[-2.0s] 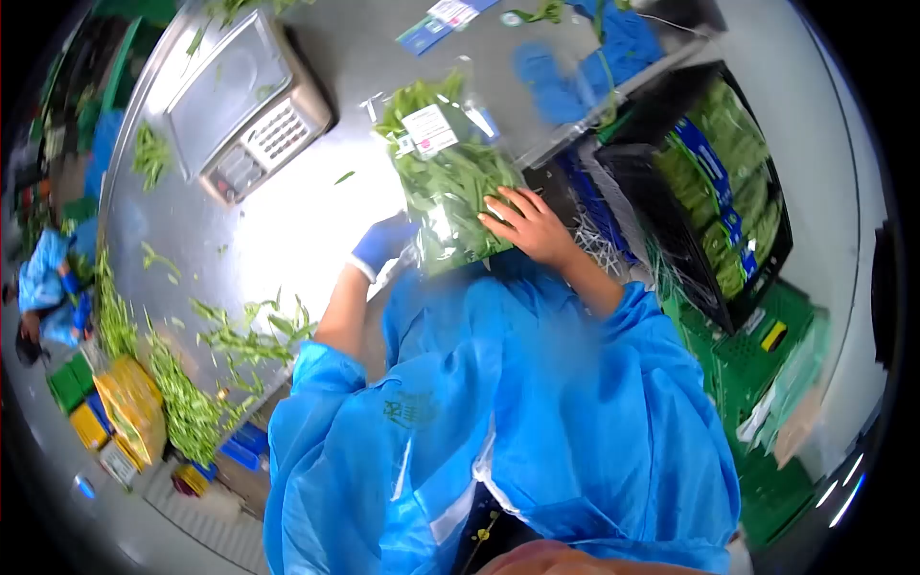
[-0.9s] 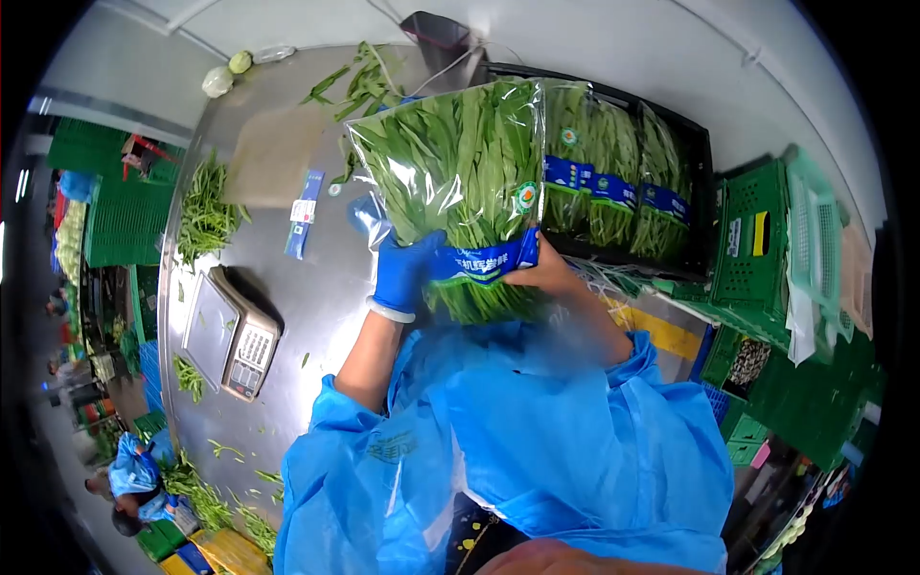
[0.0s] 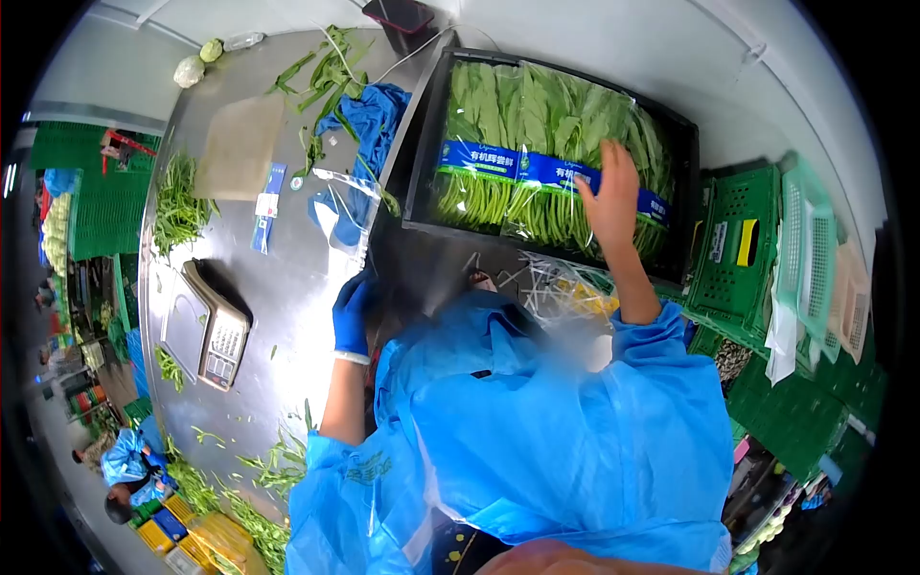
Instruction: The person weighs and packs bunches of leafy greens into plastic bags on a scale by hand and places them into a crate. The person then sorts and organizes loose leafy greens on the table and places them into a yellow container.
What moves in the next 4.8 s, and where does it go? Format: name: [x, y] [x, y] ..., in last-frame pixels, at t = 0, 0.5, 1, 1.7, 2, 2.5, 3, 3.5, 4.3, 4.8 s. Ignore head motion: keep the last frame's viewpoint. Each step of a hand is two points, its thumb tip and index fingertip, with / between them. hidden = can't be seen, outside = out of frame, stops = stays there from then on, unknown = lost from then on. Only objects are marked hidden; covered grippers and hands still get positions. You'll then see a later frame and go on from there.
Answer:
plastic bag of greens with blue label: [569, 158] [506, 182] [395, 364] hidden hidden hidden hidden hidden hidden hidden
handful of loose leaf scraps: [280, 463] [280, 463] [280, 463] [276, 467] [261, 479] [282, 539] hidden hidden hidden hidden
small knife with wooden handle: hidden hidden [279, 547] hidden hidden hidden [276, 540] outside hidden hidden
left hand: [366, 285]/[369, 273] [360, 399]/[362, 390] [377, 489]/[379, 481] [412, 542]/[412, 535] [382, 558]/[382, 552] [284, 557]/[281, 555] [277, 543]/[270, 539] outside outside/[240, 574] outside
right hand: [577, 177]/[606, 145] [523, 164]/[525, 133] [319, 405]/[302, 392] [282, 481]/[268, 473] [265, 489]/[258, 487] [277, 537]/[269, 533] [286, 536]/[279, 531] outside [242, 573]/[241, 573] [243, 573]/[241, 574]

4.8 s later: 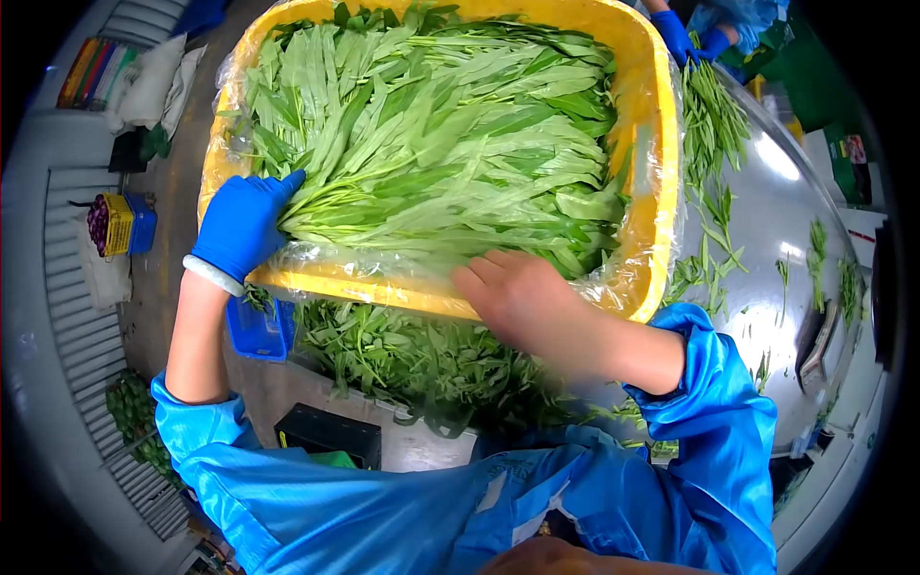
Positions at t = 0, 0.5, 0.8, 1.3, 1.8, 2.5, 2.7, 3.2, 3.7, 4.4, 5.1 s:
large bunch of water spinach: [402, 194] [412, 177] [340, 167] [708, 137] [708, 162] [755, 205] [755, 179] [369, 197] [375, 168] [565, 367] [695, 443]
left hand: [270, 225]/[302, 170] [262, 247]/[271, 228] [239, 296]/[209, 231] [249, 235]/[238, 186] [292, 244]/[304, 191] [280, 239]/[292, 197] [247, 231]/[272, 168] [248, 226]/[250, 196] [243, 136]/[245, 90] unknown
right hand: [487, 301]/[483, 291] [310, 238]/[272, 162] [333, 214]/[318, 157] unknown

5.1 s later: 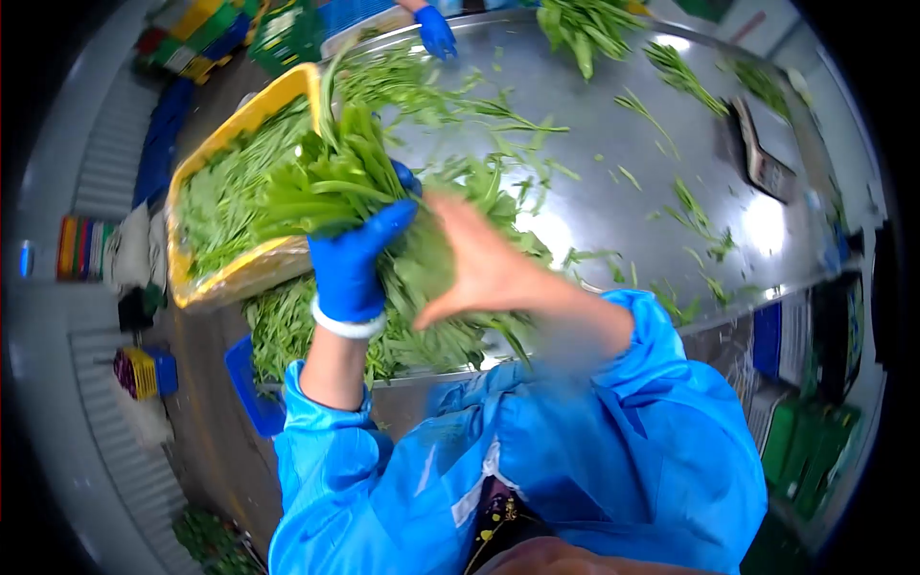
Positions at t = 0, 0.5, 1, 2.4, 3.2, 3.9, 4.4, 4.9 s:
large bunch of water spinach: [395, 237] [524, 268] [480, 234] [346, 433] [220, 428] hidden hidden hidden
small knife with wooden handle: hidden [651, 285] [614, 291] [554, 277] [483, 305] [458, 303] stops
few water spinach stalks: hidden hidden hidden hidden [276, 225] [288, 244] [251, 216] [271, 209]
left hand: [409, 206]/[383, 162] [510, 236]/[506, 223] [421, 190]/[425, 161] [301, 438]/[297, 422] [193, 414]/[184, 412] [202, 260]/[203, 244] [175, 245]/[175, 237] [178, 277]/[188, 268]
right hand: [421, 311]/[427, 192] [501, 290]/[514, 237] [629, 303]/[629, 287] [576, 277]/[569, 269] [502, 322]/[505, 312] [263, 184]/[267, 162] [302, 147]/[302, 130] [192, 240]/[186, 240]

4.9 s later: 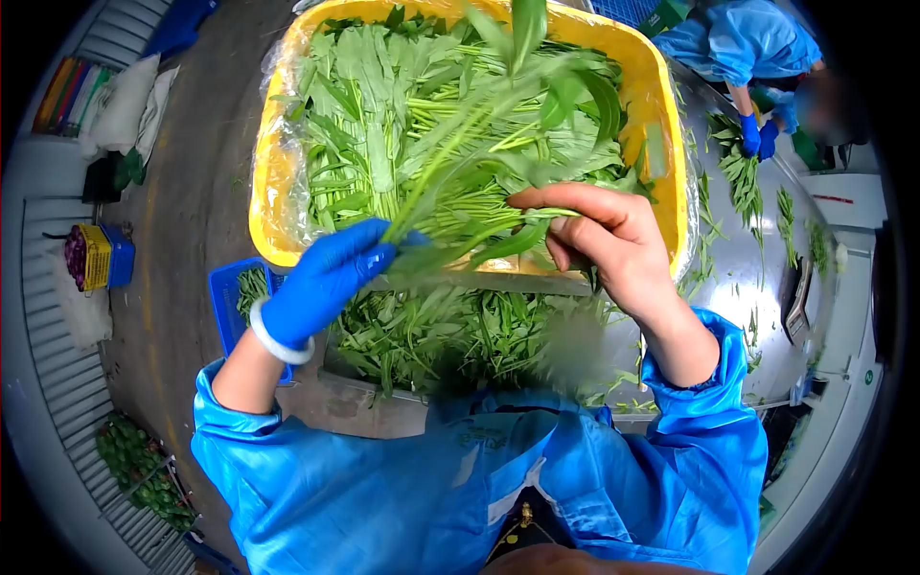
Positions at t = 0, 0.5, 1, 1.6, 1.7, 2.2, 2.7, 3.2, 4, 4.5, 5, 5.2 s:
few water spinach stalks: [467, 151] [398, 143] [162, 300] hidden hidden hidden hidden hidden hidden hidden hidden hidden
leafy bunch of water spinach: hidden hidden [511, 145] [493, 148] [502, 153] [545, 131] [554, 132] [723, 173] [753, 380] [729, 405] [699, 405] [695, 408]
left hand: [389, 252]/[412, 233] [271, 288]/[281, 252] [171, 348]/[159, 347] [256, 180]/[256, 145] [297, 169]/[304, 136] [462, 97]/[451, 68] [487, 64]/[484, 41] [490, 177]/[499, 131] [786, 421]/[828, 350] [728, 407]/[747, 351] [699, 391]/[698, 373] [699, 391]/[697, 370]
right hand: [563, 230]/[521, 205] [542, 159]/[535, 121] [456, 146]/[455, 97] [457, 128]/[453, 92] [462, 122]/[459, 85] [526, 98]/[516, 53] [517, 100]/[527, 66] [826, 223]/[825, 167] [791, 409]/[809, 364] [728, 408]/[757, 367] [673, 395]/[677, 388] [651, 373]/[660, 357]

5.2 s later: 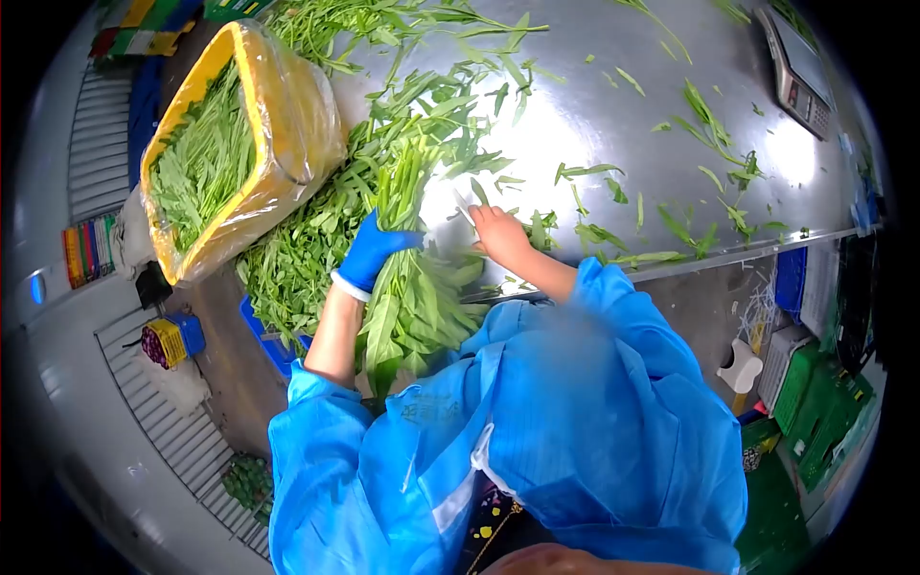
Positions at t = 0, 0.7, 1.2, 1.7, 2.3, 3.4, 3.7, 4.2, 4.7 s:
small knife with wooden handle: [469, 216] [428, 213] [556, 237] hidden hidden [568, 259] stops
leafy bunch of water spinach: [410, 266] [418, 273] [384, 261] [511, 240] [524, 241] [544, 199] [528, 199] [537, 213] [521, 241]
left hand: [416, 240]/[417, 212] [432, 239]/[439, 218] [371, 209]/[364, 176] [460, 206]/[445, 151] [458, 203]/[445, 174] [499, 208]/[501, 183] [462, 193]/[466, 177] [436, 188]/[439, 175] [450, 181]/[460, 164]
right hand: [480, 238]/[477, 214] [487, 227]/[466, 207] [568, 246]/[570, 238] [545, 171]/[525, 153] [544, 267]/[528, 226] [600, 220]/[556, 171] [609, 227]/[553, 169] [624, 236]/[577, 182] [582, 258]/[525, 226]

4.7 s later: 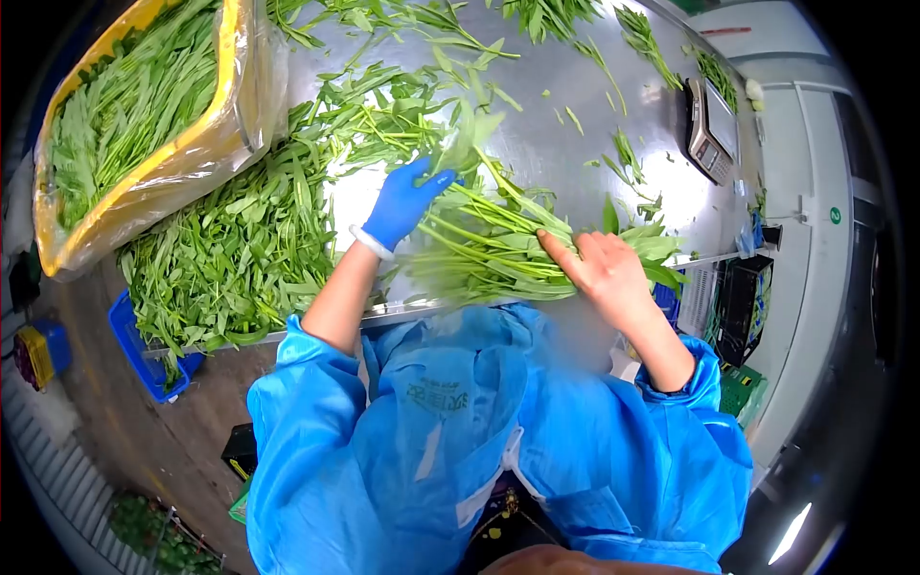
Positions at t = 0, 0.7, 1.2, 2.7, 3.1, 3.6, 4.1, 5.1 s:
leafy bunch of water spinach: [532, 247] [527, 272] [529, 223] [538, 221] [564, 234] [552, 247] [562, 252] [590, 259]
left hand: [452, 178]/[454, 164] [483, 243]/[498, 234] [456, 251]/[474, 229] [478, 208]/[482, 189] [407, 177]/[403, 164] [476, 208]/[488, 186] [493, 235]/[487, 217] [443, 179]/[449, 183]
right hand: [584, 266]/[546, 234] [580, 270]/[539, 246] [590, 256]/[570, 205] [578, 267]/[578, 224] [580, 283]/[578, 246] [567, 293]/[560, 258] [570, 292]/[566, 265] [604, 308]/[587, 281]

